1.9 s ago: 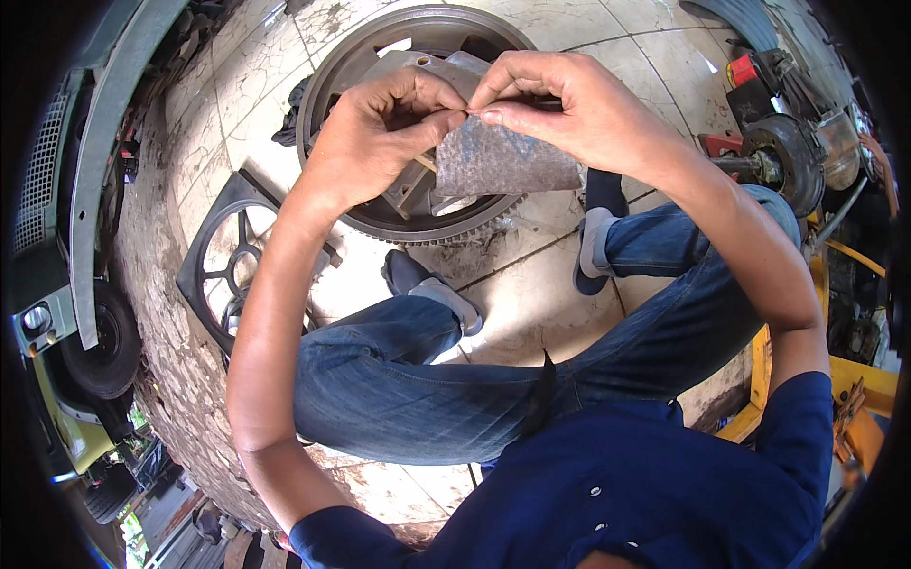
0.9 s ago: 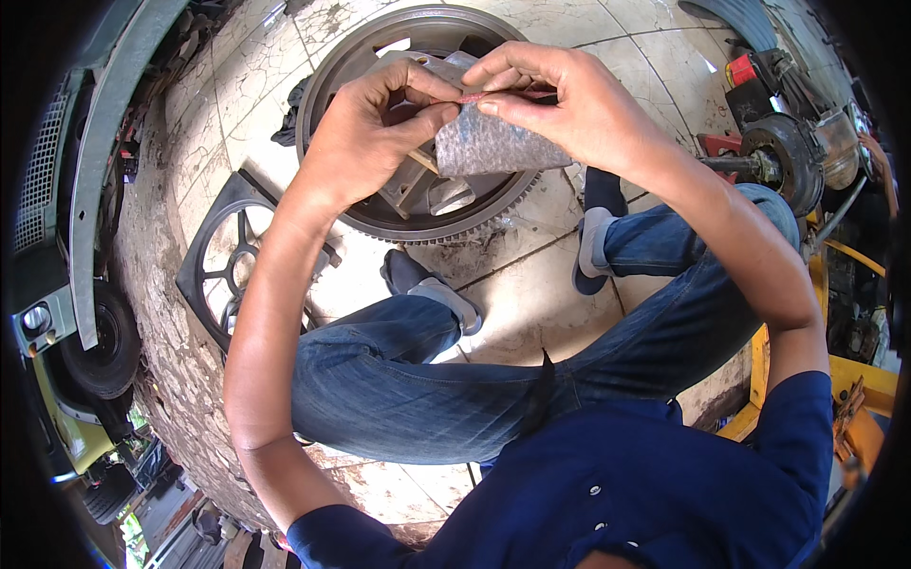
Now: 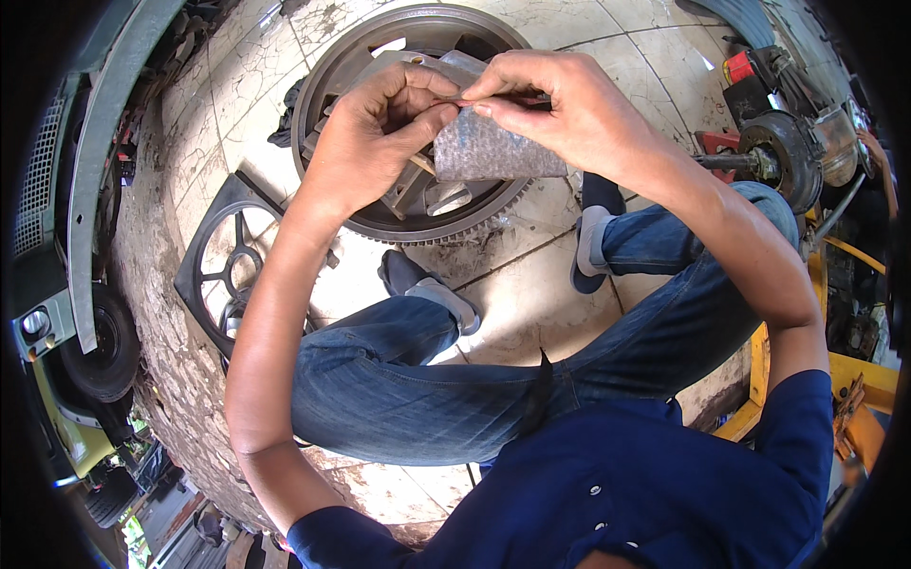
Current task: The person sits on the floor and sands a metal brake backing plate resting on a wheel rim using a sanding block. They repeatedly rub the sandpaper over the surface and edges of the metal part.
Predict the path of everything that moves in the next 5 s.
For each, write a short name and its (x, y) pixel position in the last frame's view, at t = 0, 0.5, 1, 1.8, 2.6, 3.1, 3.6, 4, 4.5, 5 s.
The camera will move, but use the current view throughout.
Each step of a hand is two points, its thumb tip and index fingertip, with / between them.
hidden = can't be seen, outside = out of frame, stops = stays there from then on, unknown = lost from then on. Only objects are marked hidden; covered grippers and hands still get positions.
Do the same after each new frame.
red sandpaper sheet with grey backing: (495, 144) (495, 144) (490, 135) (490, 106) (503, 66) (510, 38) (537, 52) (529, 81) (504, 62) (499, 81)
rusty square metal plate with holes: (421, 114) (421, 114) (421, 114) (421, 114) (421, 114) (421, 114) (425, 104) (423, 125) (440, 140) (446, 150)
left hand: (451, 112)/(455, 102) (453, 119)/(457, 109) (451, 117)/(453, 105) (450, 117)/(454, 103) (443, 103)/(435, 47) (471, 148)/(452, 59) (441, 161)/(467, 111) (444, 188)/(459, 131) (492, 125)/(479, 98) (457, 117)/(471, 89)
right hand: (481, 115)/(472, 98) (477, 115)/(473, 102) (479, 119)/(473, 99) (477, 124)/(466, 102) (505, 83)/(486, 54) (542, 30)/(518, 20) (547, 53)/(540, 54) (535, 88)/(535, 86) (501, 82)/(485, 60) (491, 96)/(490, 84)

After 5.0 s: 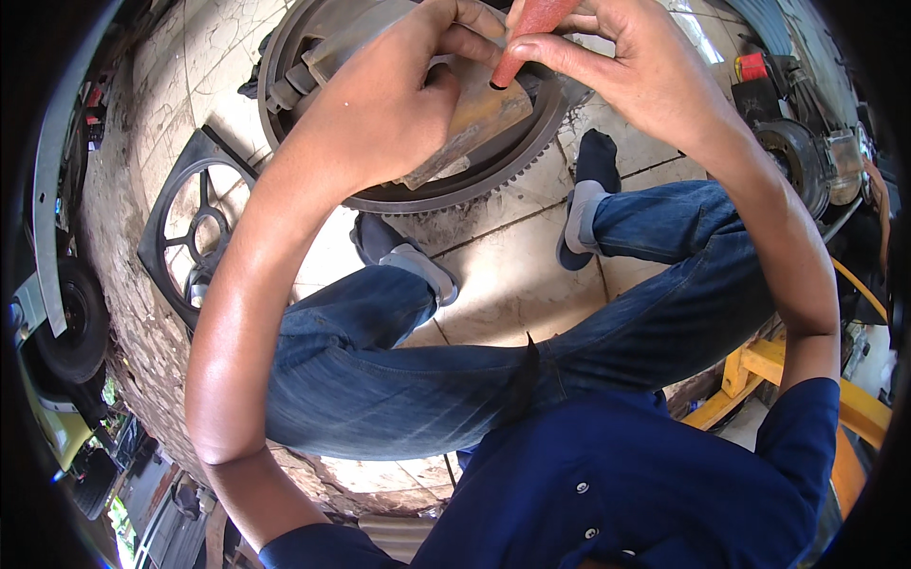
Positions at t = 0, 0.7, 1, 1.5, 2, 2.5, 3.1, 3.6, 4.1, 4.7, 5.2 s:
red sandpaper sheet with grey backing: (530, 31) (512, 32) (532, 26) (535, 27) (548, 26) (512, 14) (502, 24) stops
left hand: (464, 69)/(484, 38) (446, 91)/(486, 10) (457, 77)/(486, 24) (437, 70)/(467, 34) (431, 68)/(471, 24) (508, 43)/(496, 11) (491, 54)/(487, 21) (501, 49)/(492, 28) (502, 56)/(495, 24) (517, 50)/(495, 22) (519, 39)/(507, 11)
right hand: (518, 48)/(515, 34) (505, 70)/(512, 45) (511, 63)/(517, 46) (511, 73)/(513, 42) (523, 77)/(531, 46) (497, 75)/(484, 23) (500, 84)/(497, 47) (501, 81)/(487, 47) (501, 81)/(496, 50) (503, 82)/(493, 49) (498, 76)/(485, 46)

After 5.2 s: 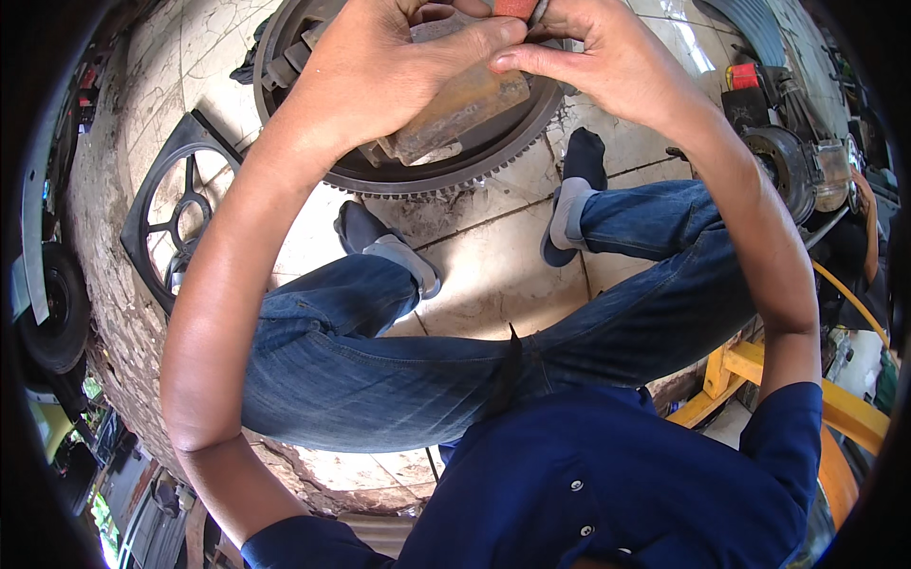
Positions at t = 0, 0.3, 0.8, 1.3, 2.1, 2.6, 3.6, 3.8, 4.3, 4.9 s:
red sandpaper sheet with grey backing: (514, 10) (510, 19) (504, 36) (501, 30) (513, 15) (505, 39) (497, 46) (505, 42) (512, 13) hidden
left hand: (526, 24)/outside (505, 23)/(499, 3) (513, 18)/(503, 1) (518, 26)/(507, 12) (515, 26)/outside (520, 16)/outside (508, 15)/outside (523, 13)/outside (519, 21)/outside (528, 16)/outside
right hand: (502, 60)/(489, 32) (497, 68)/(483, 23) (497, 63)/(498, 29) (500, 68)/(491, 28) (498, 62)/(482, 27) (495, 59)/(483, 12) (500, 68)/(485, 17) (502, 62)/(483, 9) (501, 60)/(481, 13) (501, 59)/(496, 33)

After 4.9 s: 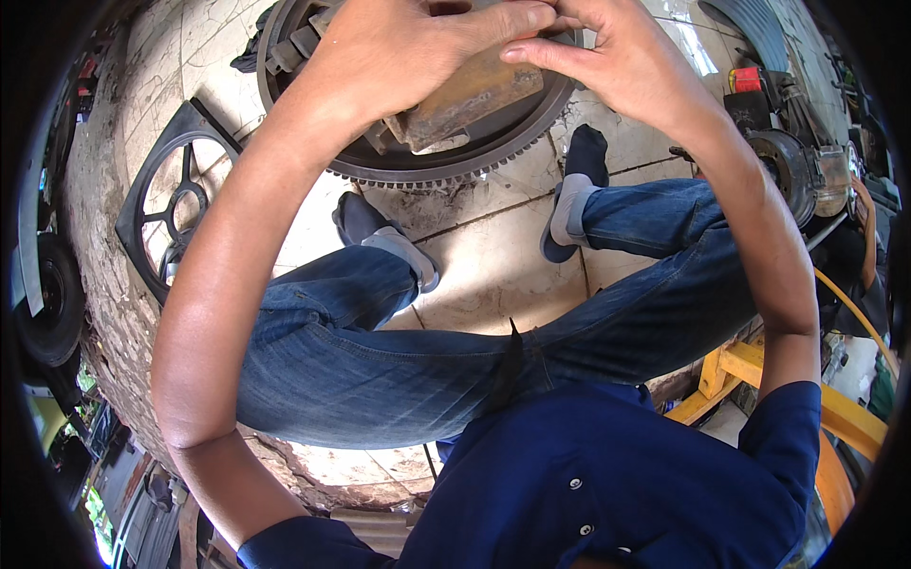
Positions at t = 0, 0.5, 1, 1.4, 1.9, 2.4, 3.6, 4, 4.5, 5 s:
red sandpaper sheet with grey backing: hidden hidden (516, 37) (522, 31) (544, 13) (517, 36) (518, 23) (530, 7) (522, 36) (521, 36)
right hand: (512, 49)/(506, 24) (513, 52)/(498, 8) (511, 57)/(500, 11) (518, 59)/(507, 27) (515, 52)/outside (512, 55)/(492, 3) (509, 64)/(491, 9) (514, 57)/(494, 12) (521, 67)/(502, 19) (517, 63)/(498, 7)

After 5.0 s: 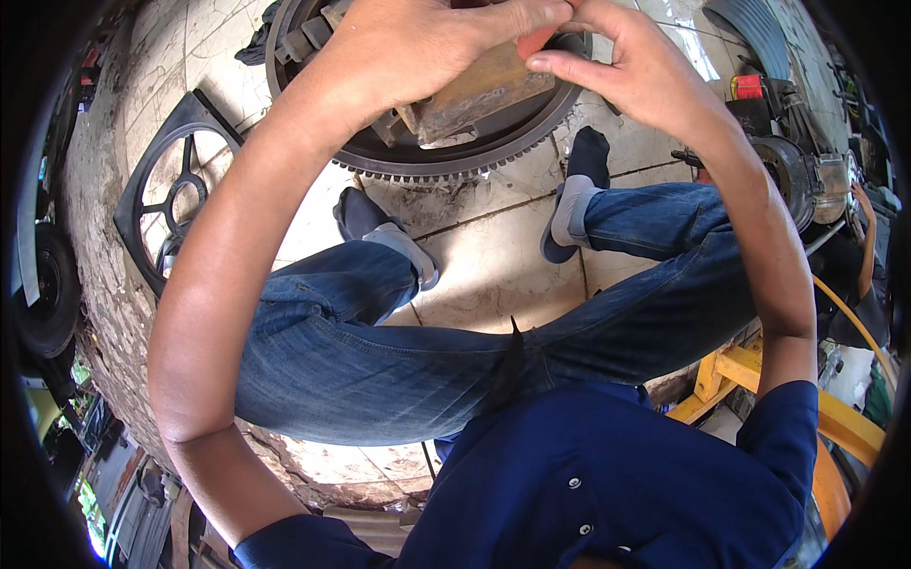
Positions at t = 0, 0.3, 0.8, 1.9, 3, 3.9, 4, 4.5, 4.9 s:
red sandpaper sheet with grey backing: (538, 36) (540, 34) (547, 13) (542, 3) (540, 4) (546, 15) (541, 16) (545, 6) (538, 7)
left hand: (554, 2)/outside (566, 9)/outside (559, 14)/outside (545, 25)/(543, 1) (556, 31)/(539, 13) (555, 40)/(537, 24) (549, 38)/(534, 23) (549, 29)/(532, 5) (548, 30)/(526, 5)
right hand: (532, 61)/(515, 6) (530, 58)/(519, 5) (528, 58)/(523, 24) (528, 60)/(517, 20) (536, 63)/(524, 26) (533, 61)/(524, 33) (535, 63)/(528, 39) (532, 58)/(517, 27) (529, 56)/(510, 18)

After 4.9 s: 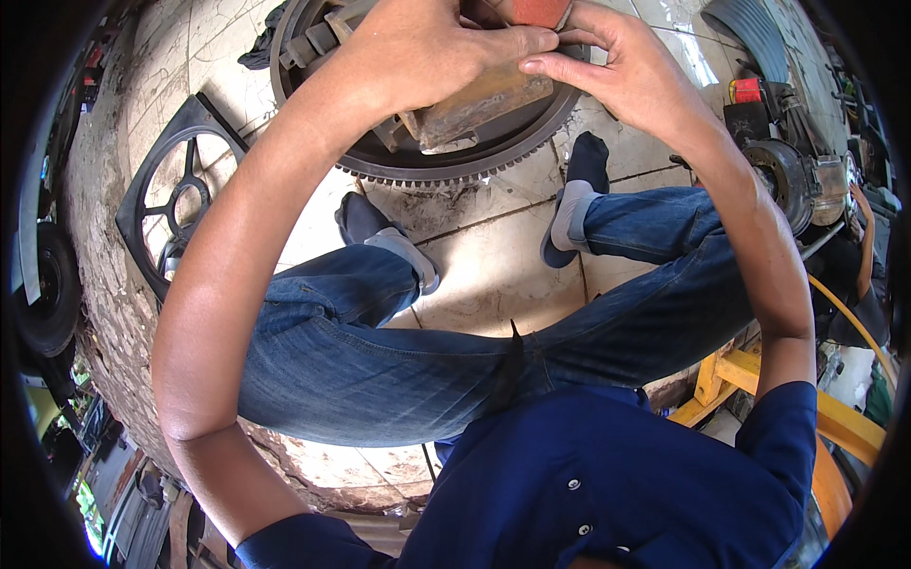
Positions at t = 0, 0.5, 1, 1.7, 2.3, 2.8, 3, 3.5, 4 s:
red sandpaper sheet with grey backing: (538, 14) (533, 14) (525, 18) (517, 15) (532, 16) (534, 18) (533, 12) (531, 6) (530, 5)
left hand: (548, 37)/(526, 12) (547, 36)/(528, 14) (547, 32)/(523, 12) (544, 27)/outside (541, 34)/(523, 20) (543, 31)/(527, 5) (559, 26)/(547, 3) (550, 31)/(536, 15) (552, 37)/(523, 18)
right hand: (529, 62)/(510, 25) (526, 69)/(518, 38) (528, 70)/(531, 44) (526, 64)/(526, 30) (530, 66)/(525, 49) (530, 66)/(521, 37) (530, 65)/(518, 32) stops

